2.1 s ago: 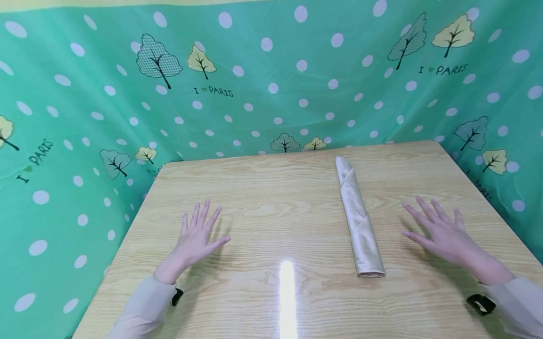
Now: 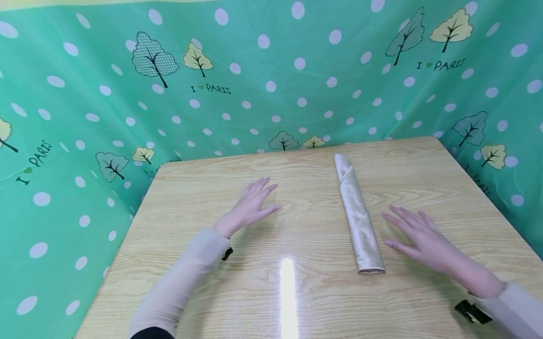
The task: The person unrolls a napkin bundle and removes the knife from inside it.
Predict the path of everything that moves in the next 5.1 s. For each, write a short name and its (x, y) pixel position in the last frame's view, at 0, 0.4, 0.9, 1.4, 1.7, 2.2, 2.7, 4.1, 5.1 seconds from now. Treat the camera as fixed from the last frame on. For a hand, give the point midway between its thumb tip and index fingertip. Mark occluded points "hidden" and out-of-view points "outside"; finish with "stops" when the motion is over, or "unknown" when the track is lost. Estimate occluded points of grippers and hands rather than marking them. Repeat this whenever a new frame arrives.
cream satin napkin: (358, 218) (358, 218) (358, 218) (358, 218) (358, 218) (358, 217) (358, 217) (377, 214) (378, 214)
left hand: (275, 196) (294, 194) (319, 195) (339, 199) (348, 202) (356, 207) (355, 212) (375, 210) (378, 211)
right hand: (384, 229) (380, 234) (375, 241) (369, 246) (365, 247) (360, 252) (359, 254) (381, 250) (381, 253)

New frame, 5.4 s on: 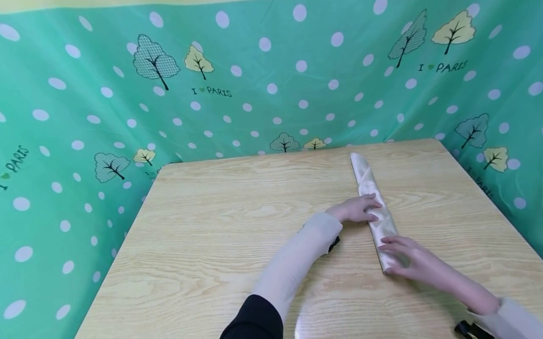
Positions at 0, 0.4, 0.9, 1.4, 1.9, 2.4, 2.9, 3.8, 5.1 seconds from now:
cream satin napkin: (380, 218) (380, 218) (380, 218) (380, 218) (381, 220) (382, 221) (383, 224) (388, 228) (392, 230)
right hand: (381, 263) (382, 265) (383, 269) (386, 267) (396, 257) (404, 253) (416, 249) (440, 250) (463, 262)

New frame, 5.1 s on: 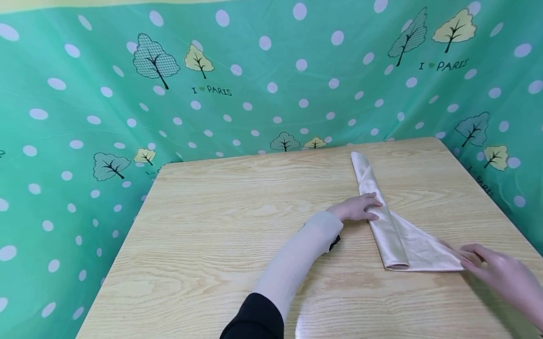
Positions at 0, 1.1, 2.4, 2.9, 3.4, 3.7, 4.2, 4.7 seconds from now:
right hand: (463, 260) (438, 263) (430, 270) stops

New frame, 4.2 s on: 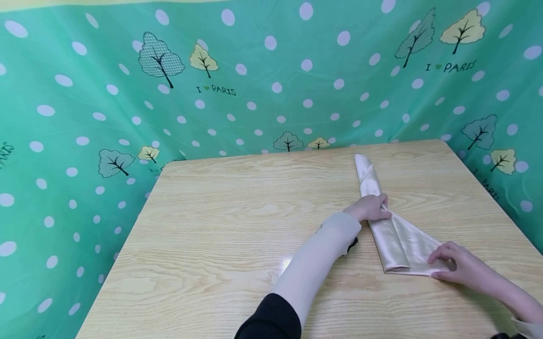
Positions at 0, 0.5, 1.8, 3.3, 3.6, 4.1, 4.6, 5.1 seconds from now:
cream satin napkin: (392, 231) (392, 231) (391, 232) (379, 230) stops
left hand: (388, 213) (388, 213) (376, 208) (350, 207) (356, 205) (368, 210) stops

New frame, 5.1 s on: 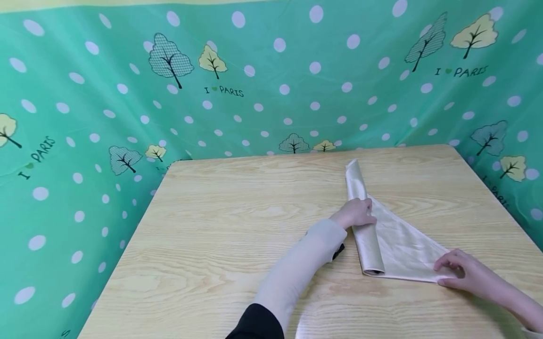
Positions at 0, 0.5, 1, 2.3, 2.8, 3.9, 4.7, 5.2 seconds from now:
cream satin napkin: (384, 234) (384, 234) (383, 234) (378, 232) (376, 231) (373, 231) stops
left hand: (372, 216) (369, 216) (366, 215) (349, 211) (342, 211) (336, 211) (349, 211) (348, 213)

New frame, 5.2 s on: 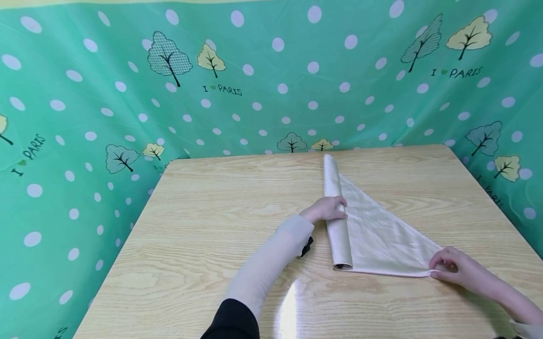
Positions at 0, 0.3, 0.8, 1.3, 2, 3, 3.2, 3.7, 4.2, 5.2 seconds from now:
cream satin napkin: (368, 230) (368, 230) (368, 230) (368, 230) (366, 230) (362, 230) (362, 230) (358, 229) stops
left hand: (345, 211) (346, 212) (344, 215) (344, 214) (339, 213) (323, 208) (321, 209) (316, 209) (313, 209) (321, 208)

